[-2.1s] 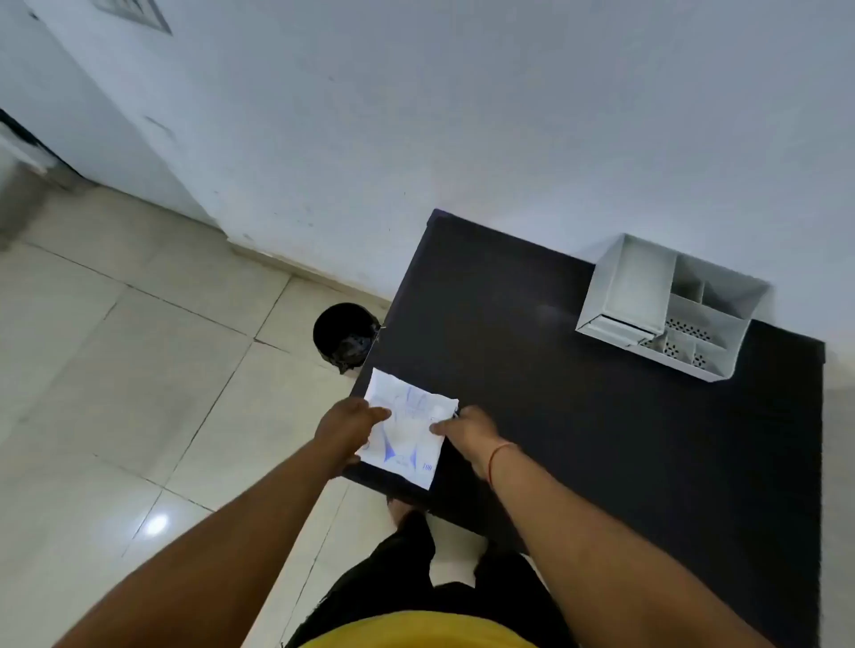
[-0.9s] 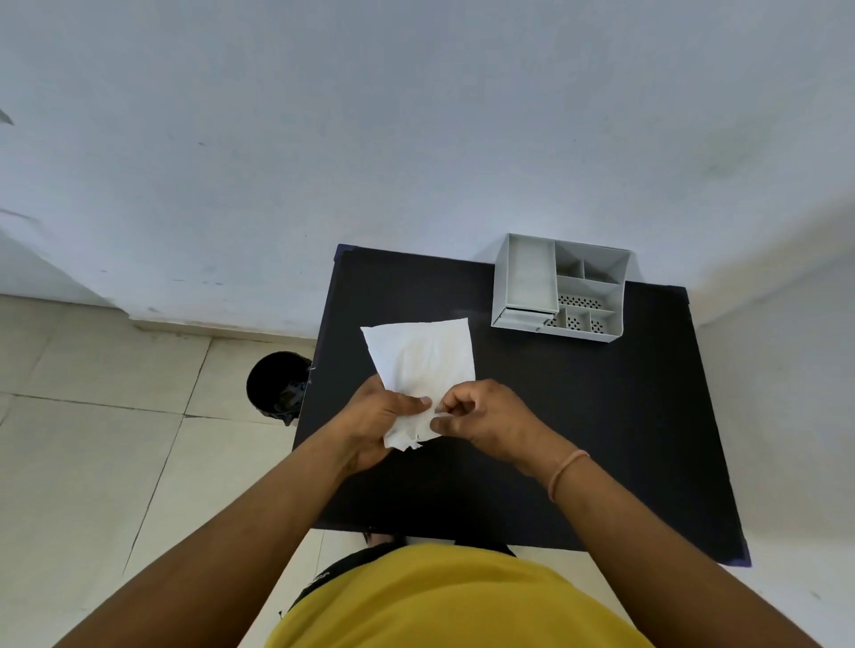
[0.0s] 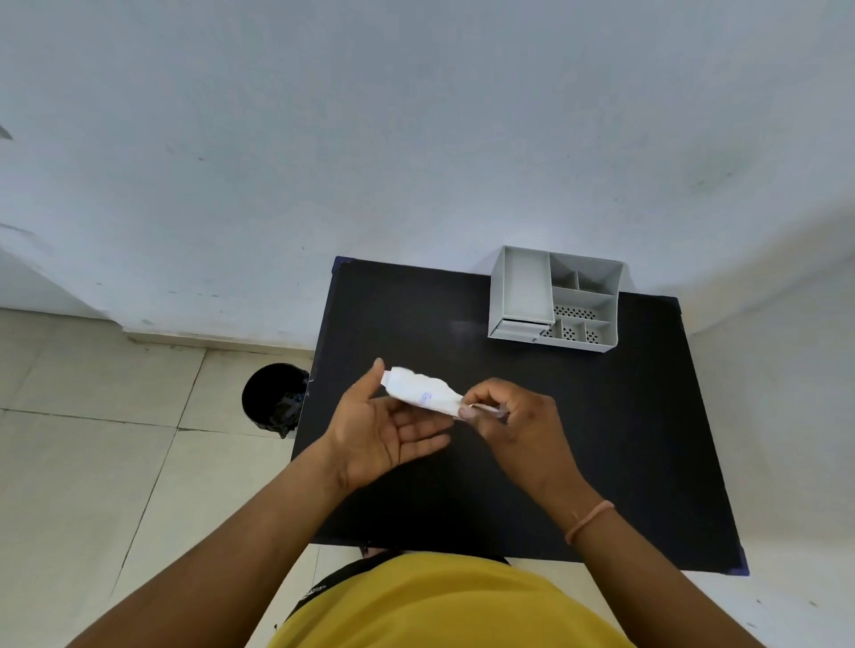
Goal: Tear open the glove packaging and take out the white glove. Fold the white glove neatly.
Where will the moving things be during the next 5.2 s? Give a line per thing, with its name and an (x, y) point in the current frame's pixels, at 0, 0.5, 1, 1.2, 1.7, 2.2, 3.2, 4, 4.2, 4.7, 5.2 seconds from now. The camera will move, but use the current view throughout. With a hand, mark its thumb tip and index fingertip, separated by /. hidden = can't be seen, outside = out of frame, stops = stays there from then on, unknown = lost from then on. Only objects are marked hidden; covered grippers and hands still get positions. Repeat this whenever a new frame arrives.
white paper glove packet with blue print: (427, 393) (462, 423) (470, 414) (447, 417) (438, 416) (434, 428) (451, 435) (400, 410) (395, 418) stops
white translucent glove: hidden hidden hidden hidden hidden hidden (536, 445) (578, 382) (580, 402) (589, 417) (605, 390)
left hand: (395, 371)/(429, 398) (464, 405)/(476, 378) (462, 404)/(470, 400) (459, 403)/(467, 399) (422, 365)/(406, 326) (416, 421)/(432, 401) (429, 413)/(434, 402) (453, 412)/(463, 406) (515, 378)/(543, 396) (544, 357)/(579, 390) (570, 409)/(582, 399)
right hand: (469, 412)/(467, 406) (462, 411)/(481, 386) (505, 410)/(508, 392) (493, 397)/(474, 398) (480, 452)/(460, 380) (494, 437)/(486, 433) (522, 439)/(511, 438) (626, 412)/(621, 396) (588, 440)/(576, 422) (622, 432)/(610, 407) (642, 421)/(623, 408)

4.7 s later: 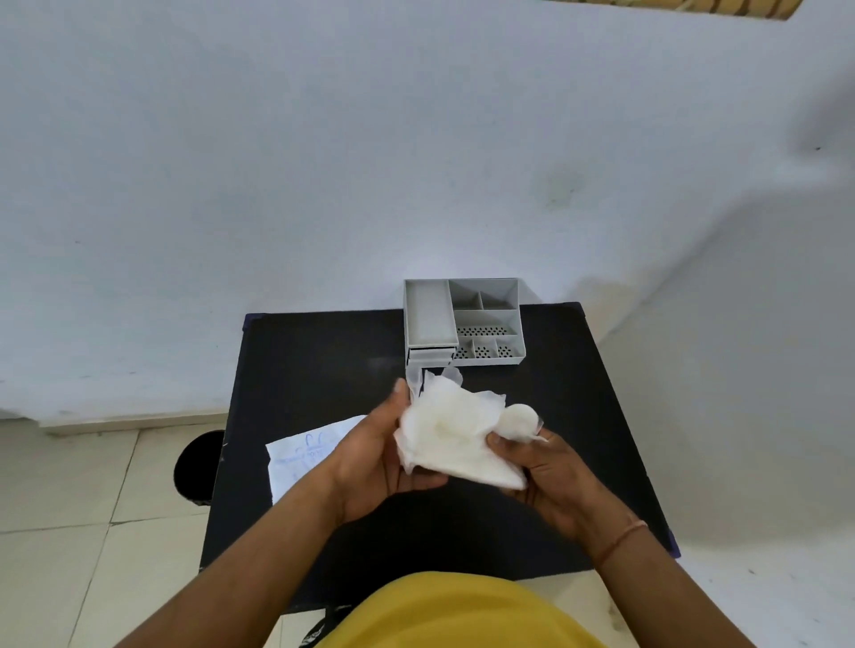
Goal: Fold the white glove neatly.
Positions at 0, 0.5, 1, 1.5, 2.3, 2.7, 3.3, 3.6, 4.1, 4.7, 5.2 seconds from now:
white translucent glove: (461, 432) (477, 403) (505, 434) (518, 438) (554, 439) (569, 456) (559, 441) (537, 430) (534, 426) (530, 437) (520, 425)
left hand: (404, 383)/(449, 407) (441, 427)/(460, 415) (477, 455)/(483, 425) (497, 472)/(483, 392) (518, 479)/(526, 430) (522, 486)/(541, 432) (514, 413)/(496, 360) (527, 422)/(523, 406) (519, 415)/(518, 402) (531, 434)/(519, 410) (524, 437)/(507, 403)
right hand: (491, 440)/(488, 418) (512, 427)/(501, 417) (526, 436)/(516, 417) (555, 403)/(535, 395) (579, 450)/(557, 357) (590, 442)/(566, 439) (571, 445)/(563, 424) (550, 441)/(548, 400) (553, 361)/(517, 394) (520, 398)/(528, 400) (530, 396)/(497, 404)

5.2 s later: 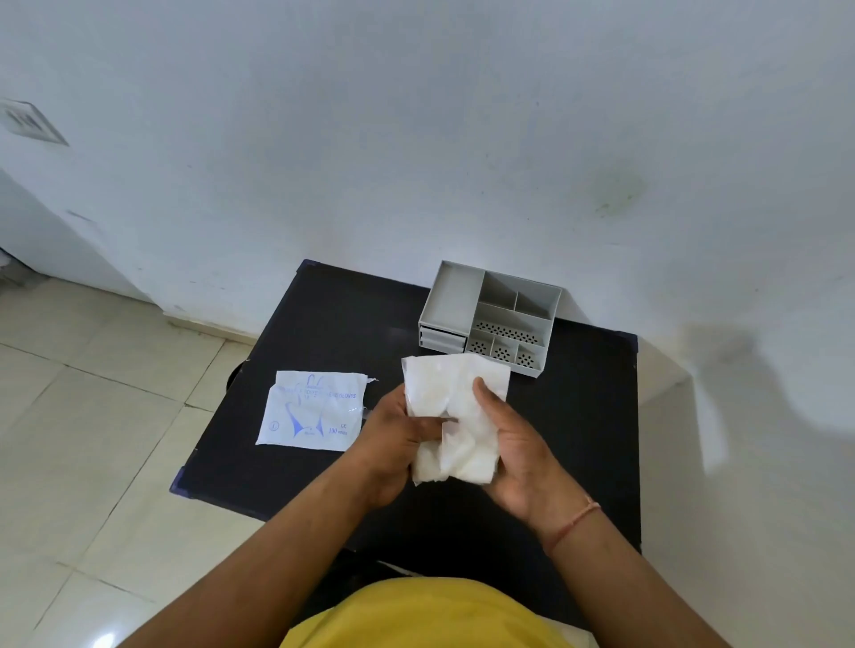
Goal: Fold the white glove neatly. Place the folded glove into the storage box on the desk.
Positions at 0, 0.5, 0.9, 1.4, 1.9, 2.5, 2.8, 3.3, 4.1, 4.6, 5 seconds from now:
white translucent glove: (456, 415) (410, 380) (428, 367) (460, 382) (473, 391) (465, 383) (454, 377) (435, 368) (437, 360) stops
small grey organizer drawer: (442, 341) (442, 341) (442, 341) (442, 341) (437, 324) (416, 310) (400, 253) stops
left hand: (454, 428)/(455, 391) (409, 359)/(416, 348) (403, 357)/(412, 351) (415, 335)/(422, 339) (424, 331)/(432, 336) (411, 376)/(416, 384) (393, 360)/(390, 367) (421, 351)/(419, 348) (426, 344)/(425, 337) (418, 355)/(428, 332) (424, 353)/(434, 332)
right hand: (470, 388)/(444, 389) (432, 368)/(420, 366) (441, 355)/(443, 349) (469, 369)/(471, 365) (484, 376)/(484, 371) (475, 368)/(473, 364) (463, 361)/(461, 360) (448, 360)/(452, 351) (451, 359)/(457, 349) (458, 366)/(461, 345) (452, 361)/(460, 343)

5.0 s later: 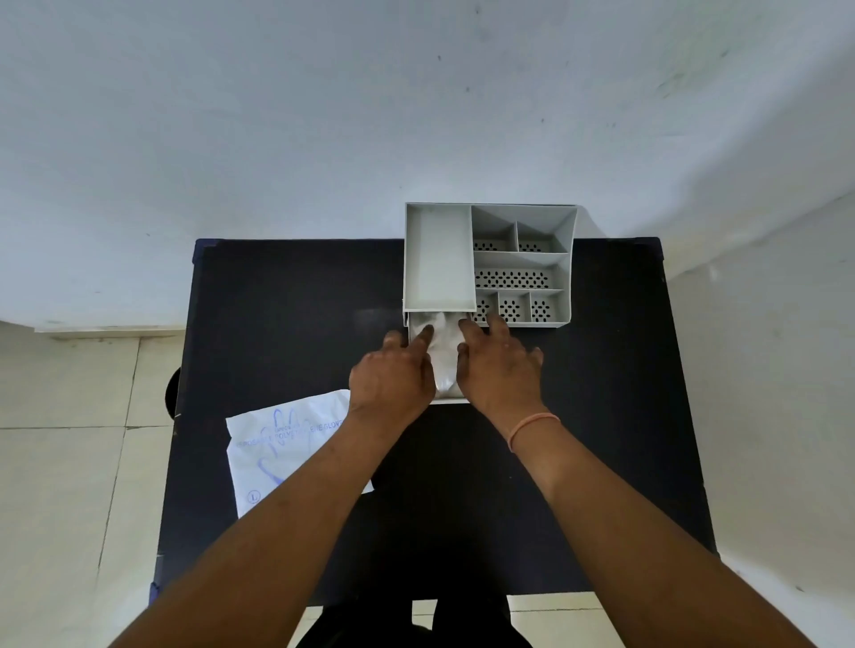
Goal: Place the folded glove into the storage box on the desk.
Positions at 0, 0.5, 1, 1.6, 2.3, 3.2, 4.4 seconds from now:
white translucent glove: (444, 354) (440, 354) (445, 351) (439, 350) (442, 340) (444, 330) (441, 320)
small grey organizer drawer: (442, 363) (442, 363) (442, 363) (442, 363) (440, 347) (443, 337) (442, 325)
left hand: (425, 357)/(428, 319) (416, 366)/(423, 342) (439, 367)/(435, 337) (427, 383)/(423, 342) (440, 367)/(431, 333) (424, 352)/(426, 330) (420, 343)/(419, 346)
right hand: (465, 354)/(465, 321) (461, 372)/(445, 342) (463, 369)/(460, 325) (443, 374)/(457, 335) (439, 373)/(451, 336) (468, 367)/(461, 320) (473, 350)/(463, 332)

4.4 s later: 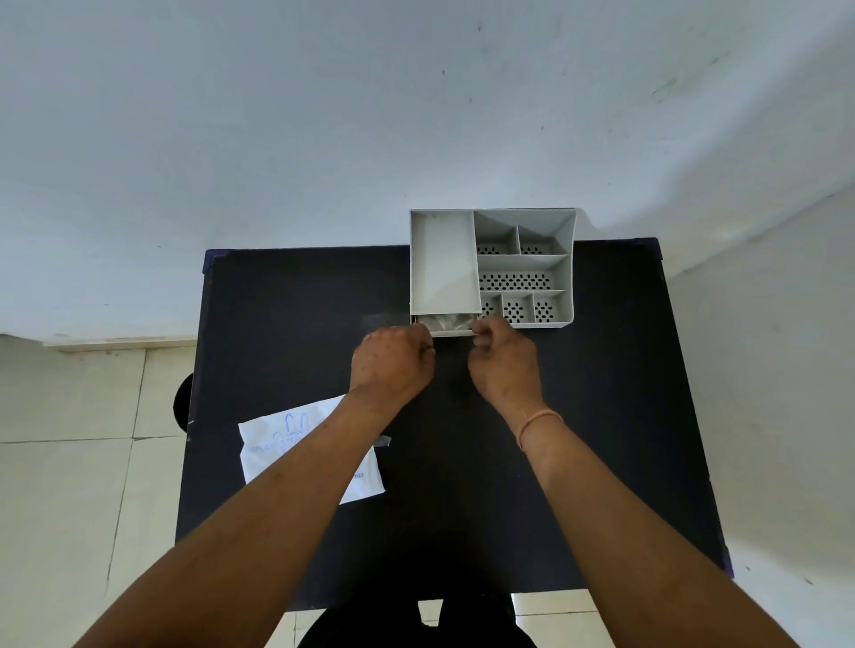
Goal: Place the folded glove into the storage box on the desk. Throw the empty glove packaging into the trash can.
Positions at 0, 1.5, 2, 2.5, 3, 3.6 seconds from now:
white paper glove packet with blue print: (297, 444) (299, 465) (197, 550) outside outside (36, 374)
left hand: (428, 345)/(427, 348) (294, 485)/(286, 442) (166, 597)/(174, 551) outside outside outside
right hand: (480, 350)/(470, 333) (280, 454)/(263, 455) (261, 606)/(236, 543) outside outside (37, 395)/(36, 378)

